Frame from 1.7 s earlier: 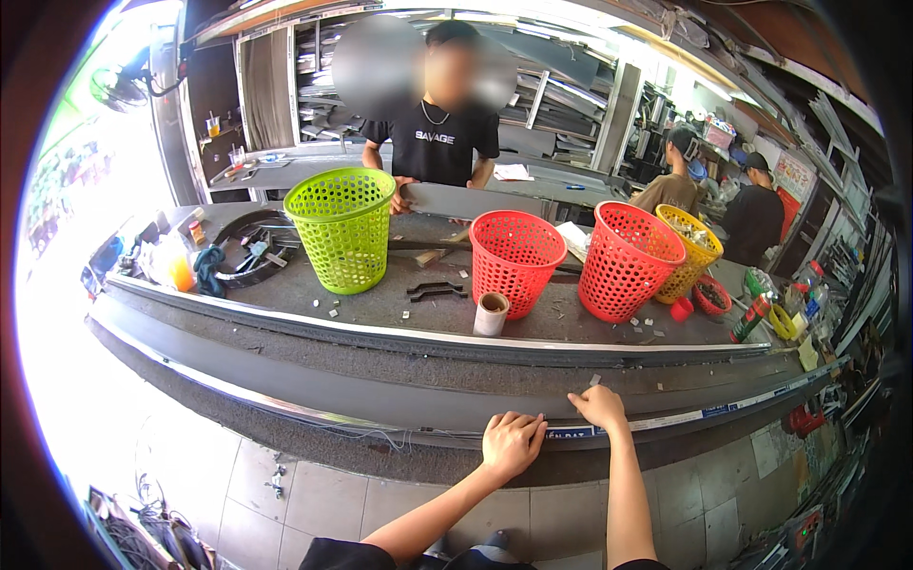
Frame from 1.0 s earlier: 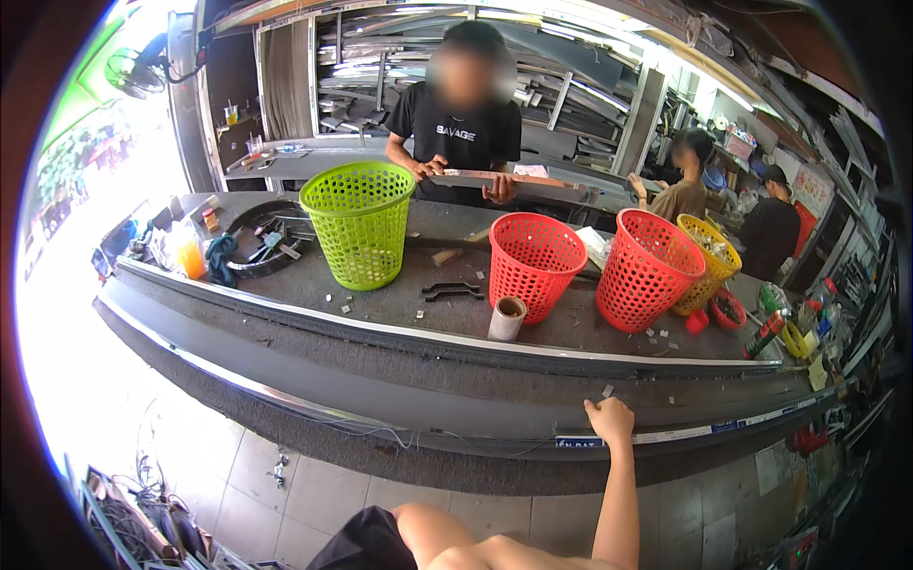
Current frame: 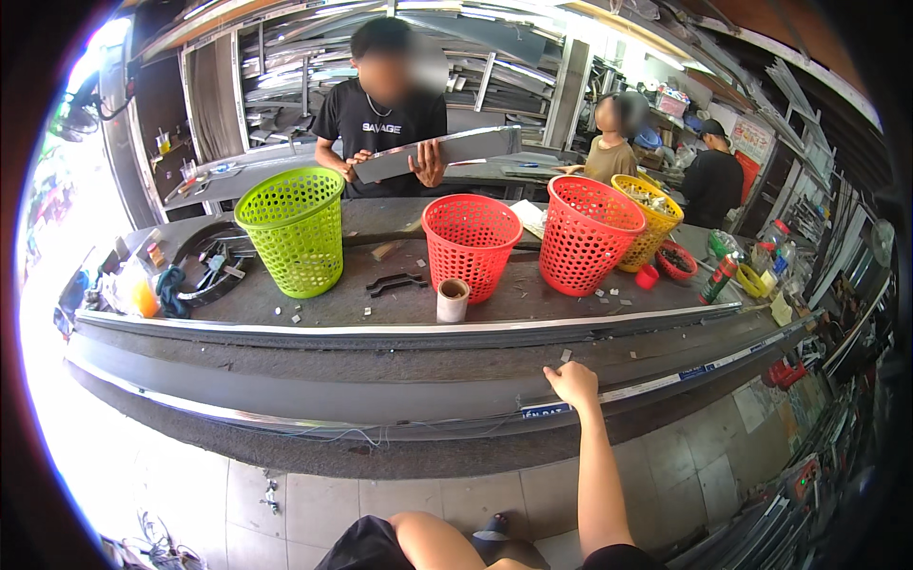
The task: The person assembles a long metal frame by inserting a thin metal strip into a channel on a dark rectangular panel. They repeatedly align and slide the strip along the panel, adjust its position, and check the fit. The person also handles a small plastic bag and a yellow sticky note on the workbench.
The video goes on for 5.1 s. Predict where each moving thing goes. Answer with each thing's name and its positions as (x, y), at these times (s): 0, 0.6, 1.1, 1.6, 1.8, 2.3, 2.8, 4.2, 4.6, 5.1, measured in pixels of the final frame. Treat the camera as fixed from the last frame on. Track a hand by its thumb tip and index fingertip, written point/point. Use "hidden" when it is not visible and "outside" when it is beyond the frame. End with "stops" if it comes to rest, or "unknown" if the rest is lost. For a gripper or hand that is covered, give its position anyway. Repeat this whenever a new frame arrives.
long grey metal channel with blue and white label: (685, 376) (685, 375) (687, 374) (683, 372) (684, 368) (687, 359) (681, 358) (652, 368) (642, 362) (548, 387)
long dark panel with shiny edge strips: (392, 400) (397, 400) (402, 402) (396, 406) (404, 410) (418, 418) (412, 426) (352, 398) (341, 393) (326, 394)
left hand: outside outside (505, 506)/(512, 499) (439, 515)/(436, 542) (416, 458)/(432, 489) (284, 423)/(296, 438) (281, 428)/(294, 446) (219, 396)/(229, 408) (210, 392)/(213, 410) (214, 391)/(217, 411)
right hand: (544, 370)/(556, 385) (544, 370)/(558, 386) (543, 370)/(557, 387) (538, 377)/(559, 398) (538, 378)/(558, 399) (528, 394)/(557, 409) (530, 398)/(557, 413) (586, 370)/(595, 390) (592, 359)/(595, 380) (465, 381)/(473, 405)

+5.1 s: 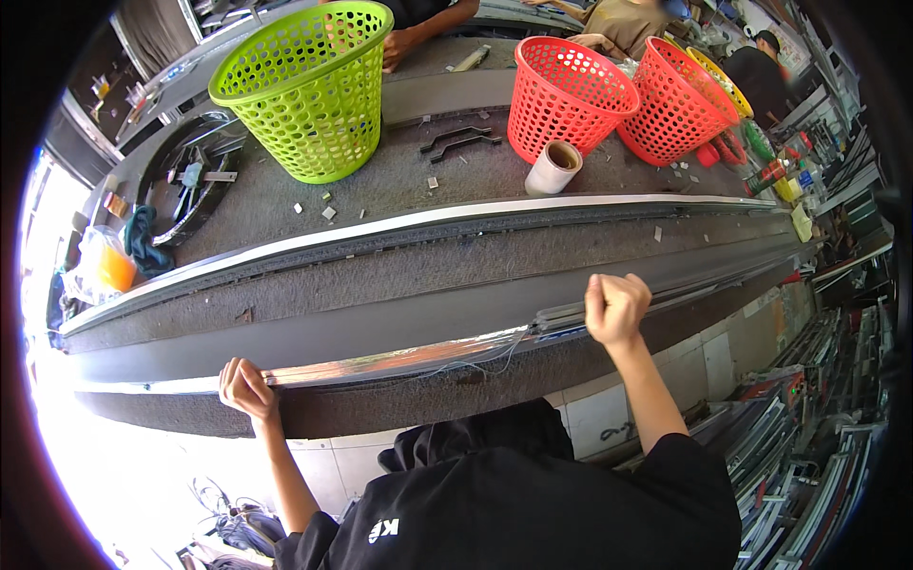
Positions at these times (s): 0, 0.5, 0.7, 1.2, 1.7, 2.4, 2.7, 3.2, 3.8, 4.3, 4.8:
long grey metal channel with blue and white label: (692, 292) (631, 317) (635, 325) (632, 325) (613, 342) (589, 327) (519, 340) (204, 374) (172, 381) (184, 388) (192, 399)
long dark panel with shiny edge strips: (414, 321) (404, 324) (406, 326) (382, 322) (320, 340) (276, 335) (286, 341) (179, 351) (146, 353) (171, 354) (175, 358)
left hand: (243, 361)/(255, 381) (249, 362)/(260, 380) (249, 364)/(258, 379) (252, 364)/(256, 378) (216, 382)/(215, 375) (112, 360)/(119, 366) (105, 373)/(121, 385) (113, 374)/(126, 386) (122, 367)/(125, 377) (159, 390)/(161, 384) (162, 396)/(161, 378)
right hand: (593, 277)/(599, 304) (459, 314)/(475, 341) (457, 322)/(475, 345) (458, 315)/(480, 339) (477, 285)/(492, 304) (529, 268)/(534, 294) (441, 303)/(451, 338) (197, 346)/(208, 375) (174, 351)/(183, 372) stops

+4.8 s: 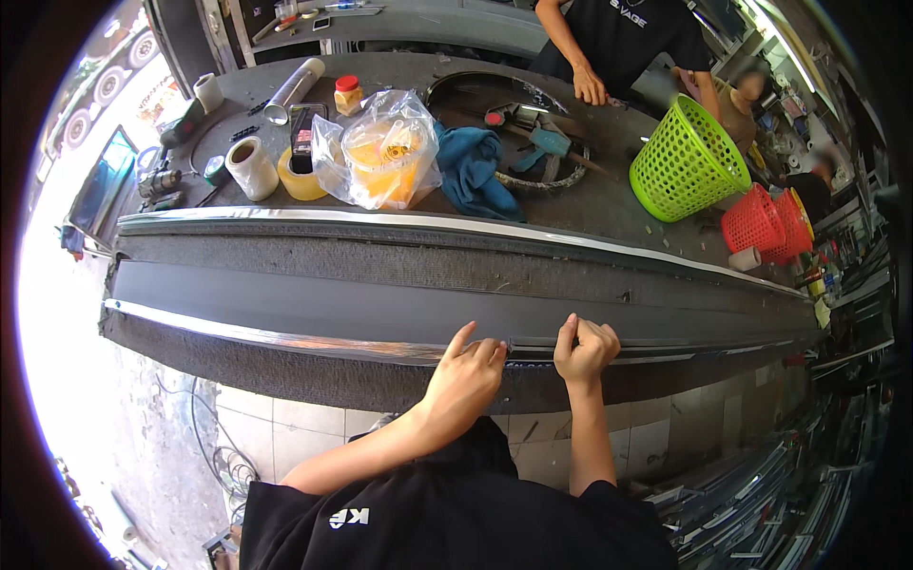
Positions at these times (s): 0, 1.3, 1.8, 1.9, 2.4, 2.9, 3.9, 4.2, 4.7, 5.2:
long grey metal channel with blue and white label: (663, 355) (654, 351) (622, 360) (610, 362) (558, 354) (590, 348) (129, 292) (109, 281) (110, 284) (200, 330)
long dark panel with shiny edge strips: (625, 319) (617, 319) (550, 316) (524, 317) (347, 305) (482, 291) (119, 265) (112, 259) (114, 264) (650, 279)
left hand: (490, 367)/(501, 343) (441, 342)/(440, 330) (268, 311)/(268, 334) (272, 312)/(269, 333) (165, 314)/(156, 303) (81, 291)/(95, 271) (95, 283)/(126, 290) (95, 284)/(128, 291) (104, 278)/(132, 297) (98, 260)/(102, 269)
right hand: (572, 316)/(569, 342) (576, 317)/(571, 337) (566, 313)/(566, 339) (539, 310)/(541, 336) (506, 282)/(512, 302) (558, 296)/(554, 316) (142, 281)/(141, 304) (124, 275)/(121, 295) (123, 275)/(119, 295) (129, 303)/(130, 320)

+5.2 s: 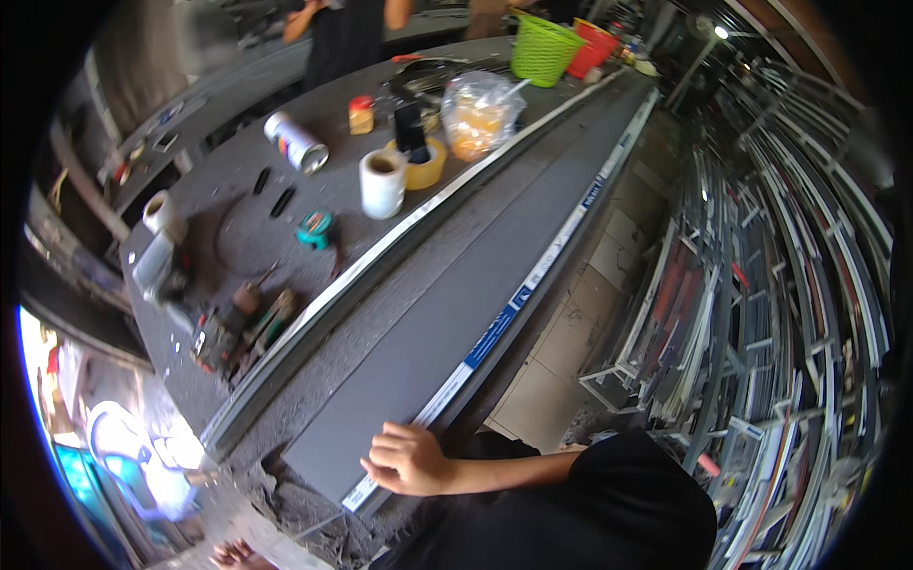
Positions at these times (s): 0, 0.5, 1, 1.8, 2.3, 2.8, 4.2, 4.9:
long grey metal channel with blue and white label: (549, 256) (650, 95) stops
long grey metal channel: (499, 157) (499, 157) (499, 157) (499, 157) (499, 157) (603, 80) (644, 73) (654, 65)
left hand: (205, 549)/(222, 549) (405, 458)/(405, 464) (490, 344)/(486, 351) (602, 218)/(596, 220) (665, 122)/(663, 122) (612, 75)/(608, 71) (646, 74)/(647, 71) (641, 78)/(642, 74)
right hand: (366, 461)/(393, 467) (798, 417)/(793, 417) (757, 298)/(741, 293) (657, 246)/(659, 256) (677, 166)/(680, 172) (673, 161)/(675, 169) (647, 72)/(641, 73) (661, 68)/(656, 65)

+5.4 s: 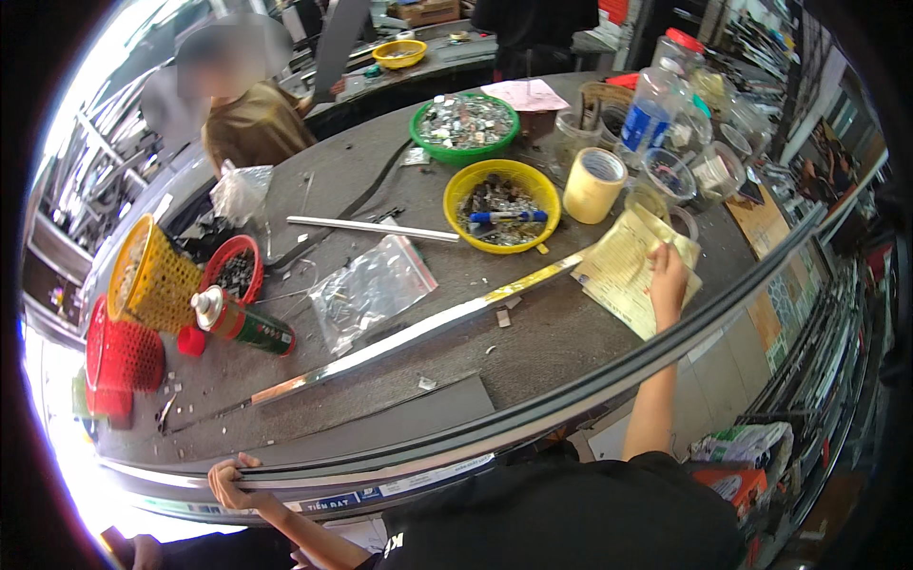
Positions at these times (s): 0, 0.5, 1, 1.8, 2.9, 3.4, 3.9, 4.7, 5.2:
long grey metal channel: (278, 479) (297, 461) (349, 413) (349, 419) (364, 447) (464, 391) (503, 370) (617, 354) (655, 312)
long dark panel with shiny edge strips: (321, 449) (321, 449) (321, 449) (321, 449) (321, 449) (321, 449) (321, 449) (321, 449) (290, 464)
stack of yellow paper slips on a spike: (636, 271) (396, 262) (399, 271) stops
left hand: (234, 454)/(240, 480) (251, 440)/(249, 465) (372, 399)/(351, 400) (337, 439)/(328, 427) (297, 486)/(291, 462) (424, 446)/(397, 417) (382, 446)/(364, 436) (485, 409)/(468, 423) (457, 377)/(453, 373)
right hand: (661, 248)/(656, 253) (391, 254)/(398, 242) (525, 358)/(486, 345) (708, 258)/(689, 269) (702, 269)/(692, 271) (642, 296)/(630, 302) (707, 252)/(698, 258) (516, 362)/(548, 383) (545, 330)/(572, 353)

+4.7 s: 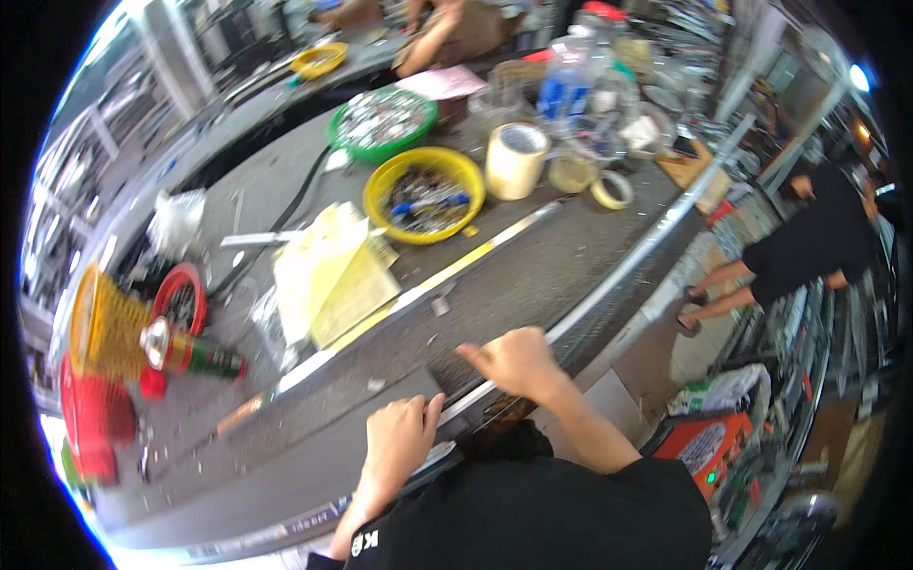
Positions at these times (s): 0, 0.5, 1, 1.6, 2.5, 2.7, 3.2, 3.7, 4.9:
long grey metal channel: (571, 325) (581, 286) (570, 271) (565, 277) (562, 271) (563, 273) (562, 273) (565, 281) (611, 254)
long dark panel with shiny edge strips: (278, 484) (263, 488) (259, 490) (261, 491) (260, 488) (260, 489) (262, 488) (259, 490) (406, 428)
left hand: (439, 400)/(426, 418) (406, 373)/(402, 370) (411, 380)/(404, 375) (407, 382)/(400, 380) (405, 377)/(400, 375) (407, 377)/(401, 375) (409, 379)/(407, 373) (420, 383)/(411, 368) (414, 389)/(400, 370)
right hand: (460, 348)/(500, 364) (486, 312)/(518, 331) (502, 284)/(520, 306) (508, 288)/(513, 307) (514, 280)/(512, 298) (511, 284)/(510, 301) (510, 289)/(509, 305) (512, 294)/(513, 308) (453, 330)/(465, 339)

